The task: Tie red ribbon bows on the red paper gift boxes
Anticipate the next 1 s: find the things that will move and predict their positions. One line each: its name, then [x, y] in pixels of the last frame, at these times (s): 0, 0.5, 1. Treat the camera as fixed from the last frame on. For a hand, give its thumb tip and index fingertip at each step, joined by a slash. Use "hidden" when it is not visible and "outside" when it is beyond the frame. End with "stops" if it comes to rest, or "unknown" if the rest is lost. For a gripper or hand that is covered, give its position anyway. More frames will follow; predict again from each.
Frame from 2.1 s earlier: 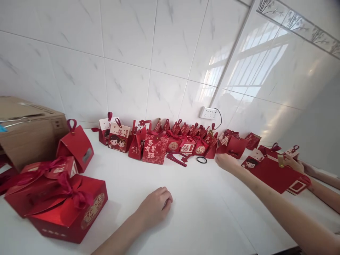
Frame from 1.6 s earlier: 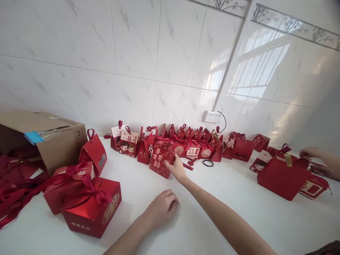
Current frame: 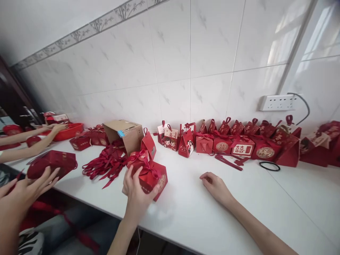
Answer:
red square gift box with gold emblem and ribbon: [152, 180] [212, 181] [212, 178]
left hand: [155, 184]/[144, 171] [212, 177]/[202, 159] [204, 168]/[197, 173]

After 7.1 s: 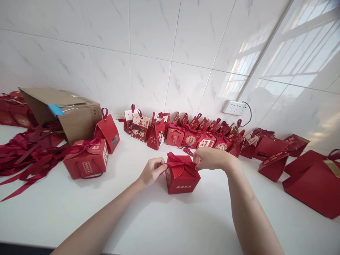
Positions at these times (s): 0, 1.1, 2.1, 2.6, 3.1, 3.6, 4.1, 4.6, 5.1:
red square gift box with gold emblem and ribbon: [182, 175] [182, 175] [175, 166] [174, 165] [187, 185] [188, 186] [178, 181] [176, 186] [173, 186]
left hand: [169, 166]/[162, 172] [166, 160]/[160, 166] [129, 143]/[127, 152] [129, 144]/[128, 151] [149, 151]/[153, 153] [174, 182]/[175, 165] [164, 163]/[167, 153] [167, 169]/[171, 169] [167, 169]/[172, 169]
right hand: [201, 169]/[199, 168] [201, 168]/[203, 164] [252, 147]/[251, 150] [275, 122]/[272, 120] [247, 126]/[238, 127] [199, 173]/[193, 172] [185, 169]/[190, 170] [184, 173]/[183, 175] [177, 169]/[177, 171]

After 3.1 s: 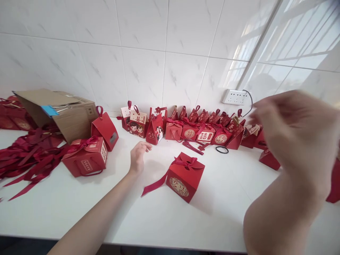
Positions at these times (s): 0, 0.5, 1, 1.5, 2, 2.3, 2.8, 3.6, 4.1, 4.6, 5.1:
red square gift box with gold emblem and ribbon: [185, 177] [186, 179] [175, 174] [173, 179] [170, 179] [169, 177] [169, 175] [169, 177] [167, 180] [166, 180] [162, 181]
left hand: [146, 146]/[150, 148] [171, 175]/[173, 158] [161, 157]/[163, 148] [164, 163]/[168, 163] [163, 163]/[169, 163] [168, 162]/[168, 162] [168, 160]/[166, 162] [165, 160]/[161, 162] [163, 157]/[158, 162] [159, 152]/[161, 159] [154, 148]/[160, 154]
right hand: [241, 114]/[233, 116] [196, 165]/[191, 165] [182, 162]/[187, 163] [181, 166]/[180, 168] [174, 162]/[174, 164] [173, 158]/[174, 161] [177, 159]/[178, 161] [173, 164]/[175, 164] [173, 166]/[171, 164] [167, 166]/[171, 165] [170, 172]/[179, 166]

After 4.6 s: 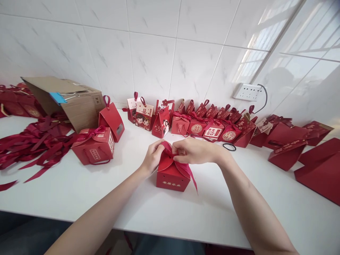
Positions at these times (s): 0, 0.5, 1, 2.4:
left hand: [167, 145]/[169, 152] [162, 141]/[168, 147] [162, 142]/[164, 146] [160, 141]/[158, 145]
right hand: [176, 160]/[179, 159] [179, 166]/[189, 160] [181, 168]/[191, 163] [209, 141]/[215, 139]

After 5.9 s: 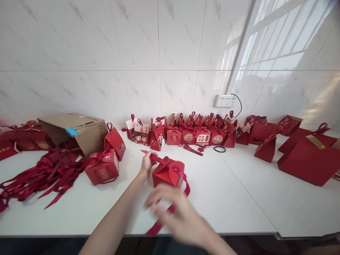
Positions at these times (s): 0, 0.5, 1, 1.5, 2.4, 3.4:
red square gift box with gold emblem and ribbon: [168, 174] [176, 176] [172, 185] stops
left hand: [153, 152]/[155, 156] [162, 155]/[161, 164] [150, 172]/[152, 179] [150, 189]/[153, 191] [148, 190]/[152, 196] [148, 189]/[150, 195]
right hand: [166, 188]/[161, 190] [188, 165]/[186, 165] [194, 182]/[196, 197] [204, 189]/[207, 204] [205, 195]/[205, 208] [204, 192]/[202, 201]

